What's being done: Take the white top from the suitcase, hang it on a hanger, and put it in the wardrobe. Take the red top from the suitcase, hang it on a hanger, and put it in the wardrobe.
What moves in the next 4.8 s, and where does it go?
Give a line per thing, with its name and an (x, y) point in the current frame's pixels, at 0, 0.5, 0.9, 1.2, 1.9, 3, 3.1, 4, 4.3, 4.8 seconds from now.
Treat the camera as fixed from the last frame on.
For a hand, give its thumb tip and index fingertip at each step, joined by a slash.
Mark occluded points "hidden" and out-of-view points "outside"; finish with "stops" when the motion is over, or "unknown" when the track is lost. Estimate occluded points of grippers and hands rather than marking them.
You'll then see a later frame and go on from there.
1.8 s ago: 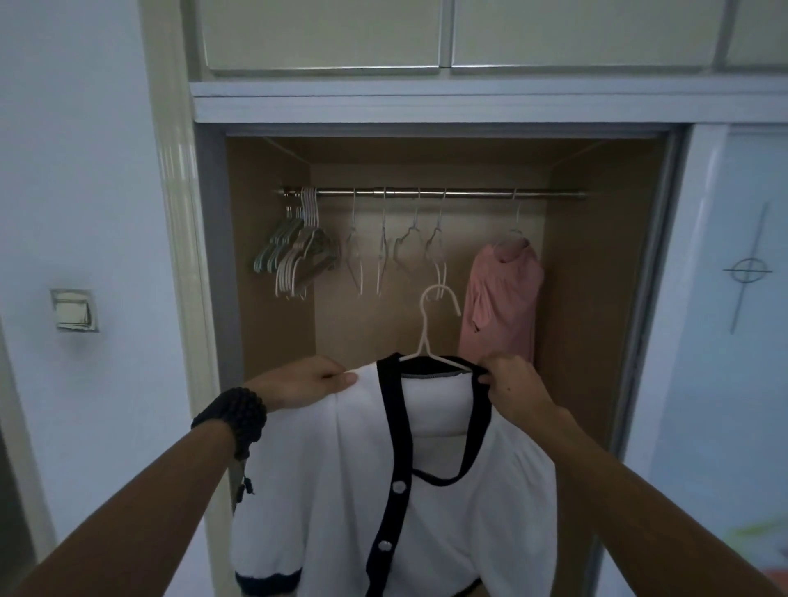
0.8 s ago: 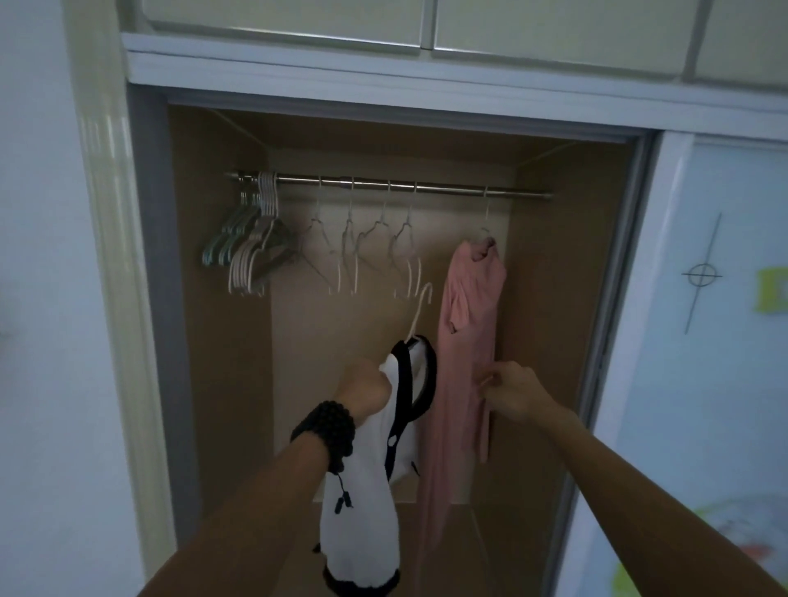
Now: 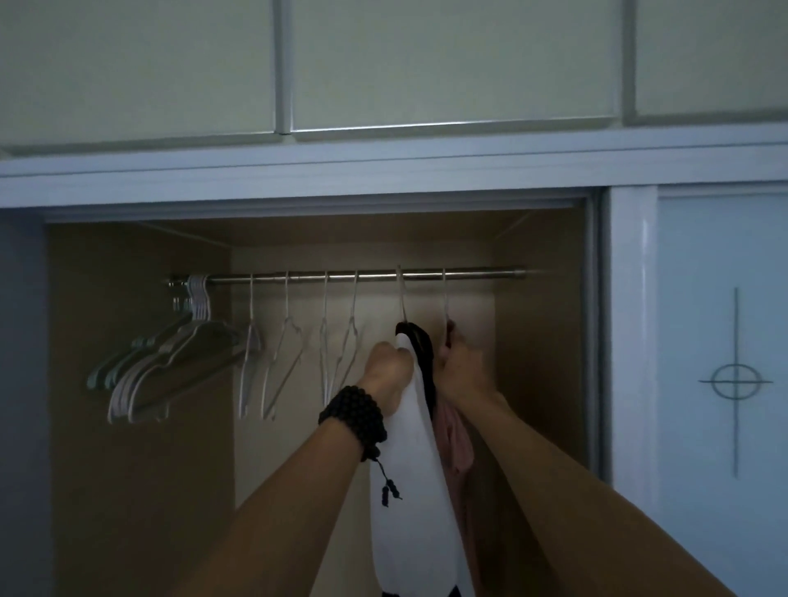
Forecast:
white top with black trim: (414, 474) (424, 423) (477, 441) (472, 452) (462, 448) stops
white hanger: (403, 308) (453, 288) (475, 305) stops
pink dress: (453, 449) (495, 436) (529, 443) (530, 466) (530, 501) stops
white hanger: (447, 314) (503, 312) (506, 313) (510, 319) hidden hidden hidden hidden hidden hidden
left hand: (401, 347)/(399, 357) (441, 318)/(443, 330) (473, 337)/(479, 354) (473, 350)/(472, 361) outside/(123, 593) unknown
right hand: (433, 353)/(453, 327) (506, 336)/(514, 348) (516, 334)/(520, 351) (523, 342)/(529, 353) outside outside outside outside outside outside

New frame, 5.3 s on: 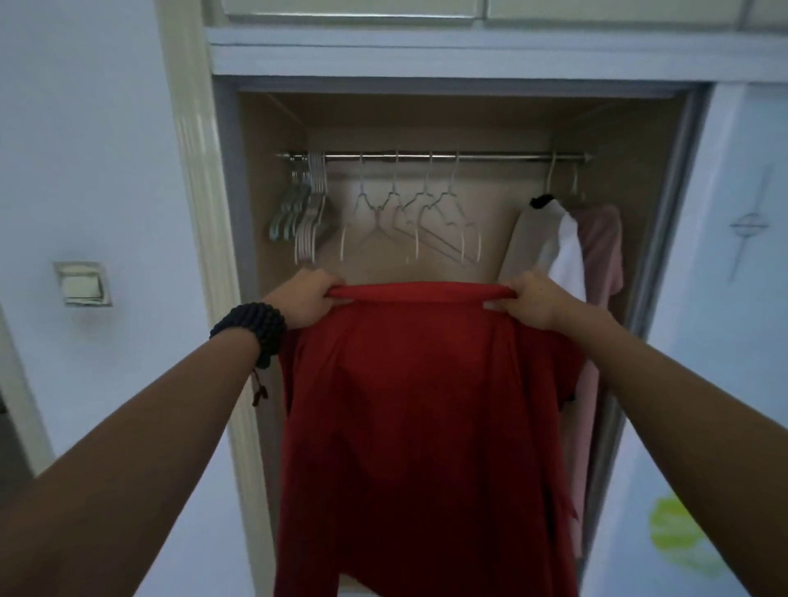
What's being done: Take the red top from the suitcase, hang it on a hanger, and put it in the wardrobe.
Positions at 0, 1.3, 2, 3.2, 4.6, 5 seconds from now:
red collared top: (425, 437) (484, 360) (477, 341) (485, 313) (413, 349) (442, 344)
white hanger: (452, 219) (452, 219) (452, 219) (459, 216) (437, 226) (448, 234)
left hand: (349, 299)/(341, 307) (459, 297)/(456, 282) (437, 277)/(424, 274) (486, 222)/(480, 236) (379, 322)/(382, 313) (412, 255)/(414, 264)
right hand: (484, 305)/(488, 312) (496, 307)/(487, 314) (493, 291)/(492, 290) (484, 261)/(469, 242) (447, 234)/(441, 247) (459, 255)/(456, 273)

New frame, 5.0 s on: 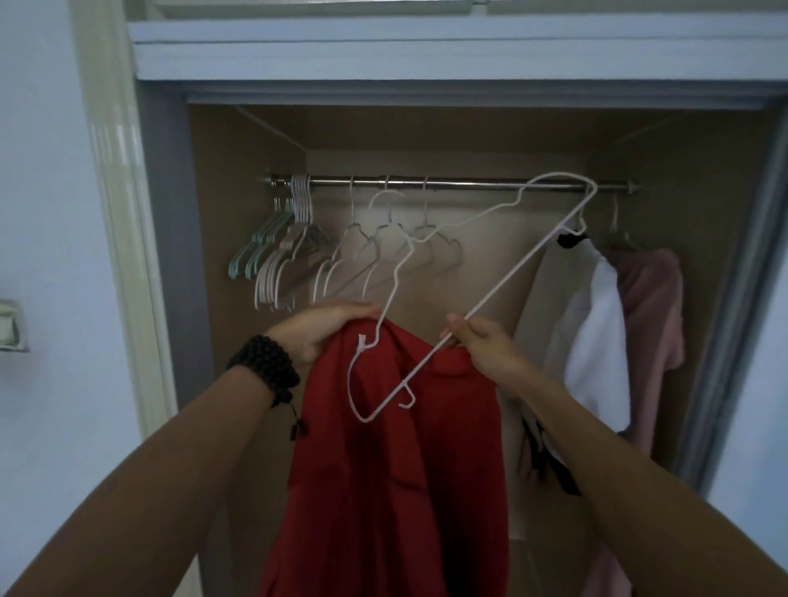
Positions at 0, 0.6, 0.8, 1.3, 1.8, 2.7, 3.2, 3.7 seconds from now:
red collared top: (400, 462) (468, 474) (464, 480) (449, 491) (429, 495) (421, 479) (443, 458) (440, 470)
white hanger: (449, 277) (476, 325) (459, 339) (403, 378) (410, 382) (426, 381) (429, 346) (467, 342)
left hand: (383, 312)/(387, 323) (418, 313)/(404, 338) (400, 333)/(381, 358) (376, 343)/(359, 353) (406, 324)/(385, 348) (424, 332)/(421, 349) (421, 306)/(426, 326) (395, 357)/(394, 359)
right hand: (449, 313)/(443, 339) (522, 394)/(527, 387) (563, 363)/(563, 375) (555, 328)/(561, 345) (525, 372)/(543, 392) (519, 352)/(520, 398) (542, 369)/(532, 367) (529, 349)/(531, 362)

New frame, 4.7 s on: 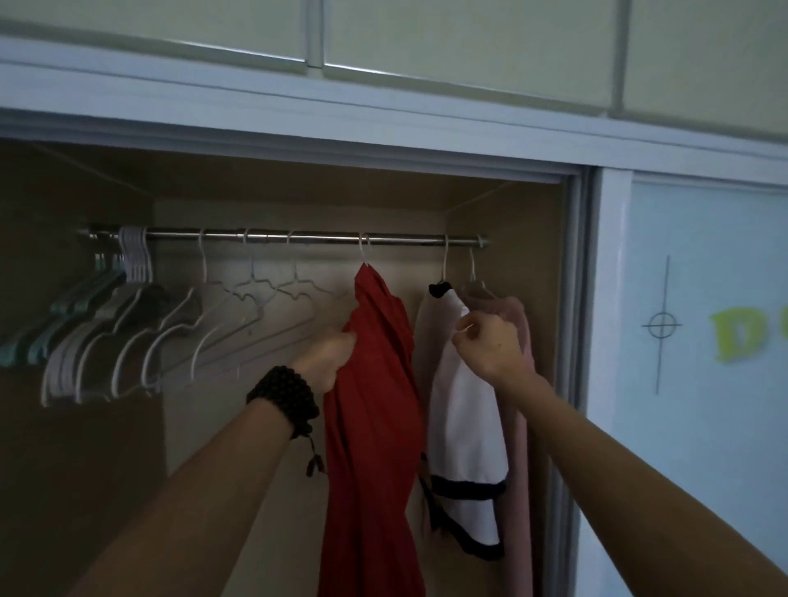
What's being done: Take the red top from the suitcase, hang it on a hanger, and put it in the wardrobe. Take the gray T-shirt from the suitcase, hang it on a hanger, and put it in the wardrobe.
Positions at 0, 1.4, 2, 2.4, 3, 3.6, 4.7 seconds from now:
red collared top: (373, 431) (415, 417) stops
white hanger: (364, 265) hidden hidden hidden hidden hidden (410, 255)
left hand: (360, 333)/(369, 335) outside unknown
right hand: (465, 332)/(458, 332) outside unknown

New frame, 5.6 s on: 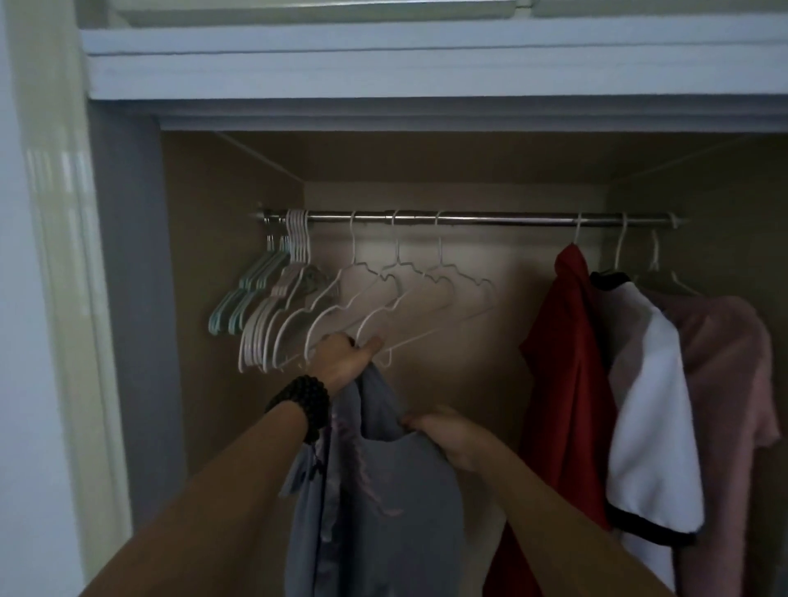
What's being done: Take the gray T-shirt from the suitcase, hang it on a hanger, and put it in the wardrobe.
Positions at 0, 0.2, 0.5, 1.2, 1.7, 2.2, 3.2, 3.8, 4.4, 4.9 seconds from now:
gray kitten-print T-shirt: (379, 486) (382, 463) (386, 434) (360, 468) (357, 492) (406, 490) (393, 462) (392, 460) (363, 498) (370, 497)
white hanger: (431, 302) (426, 298) (413, 287) (439, 274) (414, 330) (381, 361) (385, 365) (351, 389) (362, 364) (340, 382)
left hand: (381, 332)/(354, 366) (380, 296)/(364, 330) (363, 276)/(356, 308) (336, 342)/(321, 364) (380, 297)/(382, 326) (367, 350)/(359, 378) (390, 333)/(378, 363) (366, 381)/(331, 405) (364, 340)/(352, 369) (360, 371)/(319, 389)
right hand: (401, 425)/(401, 430) (408, 404)/(399, 408) (434, 353)/(425, 356) (445, 318)/(432, 332) (433, 405)/(427, 405) (546, 362)/(545, 353) (484, 407)/(497, 362) (604, 367)/(586, 363) (490, 435)/(538, 430) (551, 346)/(555, 367)

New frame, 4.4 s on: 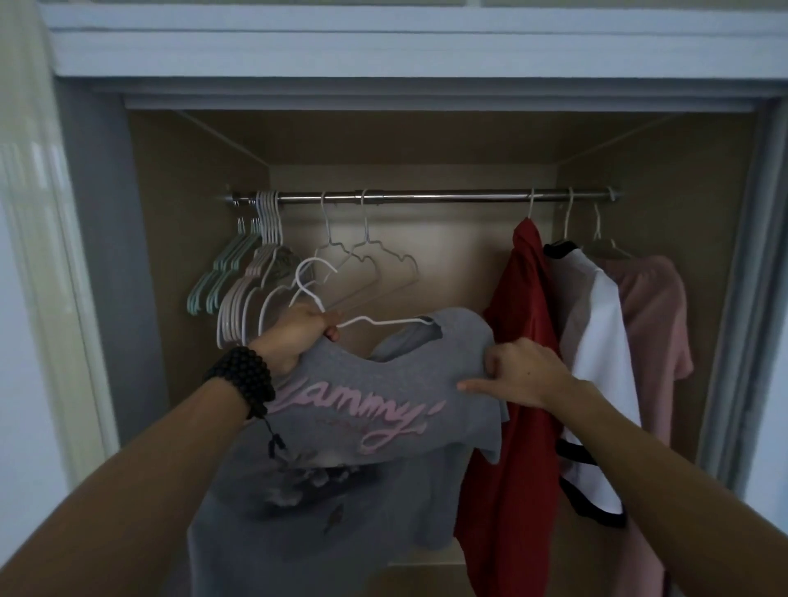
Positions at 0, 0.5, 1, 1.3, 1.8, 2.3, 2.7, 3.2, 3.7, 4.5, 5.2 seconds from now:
gray kitten-print T-shirt: (351, 449) (356, 448) (368, 464) (397, 460) (434, 451) (411, 458) (430, 458) (420, 466) (337, 422) (481, 344) (468, 411)
white hanger: (342, 330) (324, 346) (365, 341) (394, 336) (403, 340) (412, 353) (408, 334) (408, 332) (387, 300) (481, 235) hidden
left hand: (342, 310)/(333, 337) (340, 338)/(304, 355) (372, 322)/(352, 352) (323, 368)/(314, 381) (322, 361)/(313, 372) (259, 367)/(266, 375) (304, 392)/(309, 374) (336, 385)/(333, 384) (344, 296)/(335, 299) (483, 266)/(483, 274) outside
right hand: (460, 384)/(501, 379) (510, 305)/(514, 324) (424, 357)/(447, 370) (462, 346)/(466, 352) (473, 337)/(478, 351) (487, 344)/(483, 354) (477, 328)/(471, 337) (475, 335)/(473, 346) (493, 365)/(478, 360) (548, 297)/(531, 294) outside

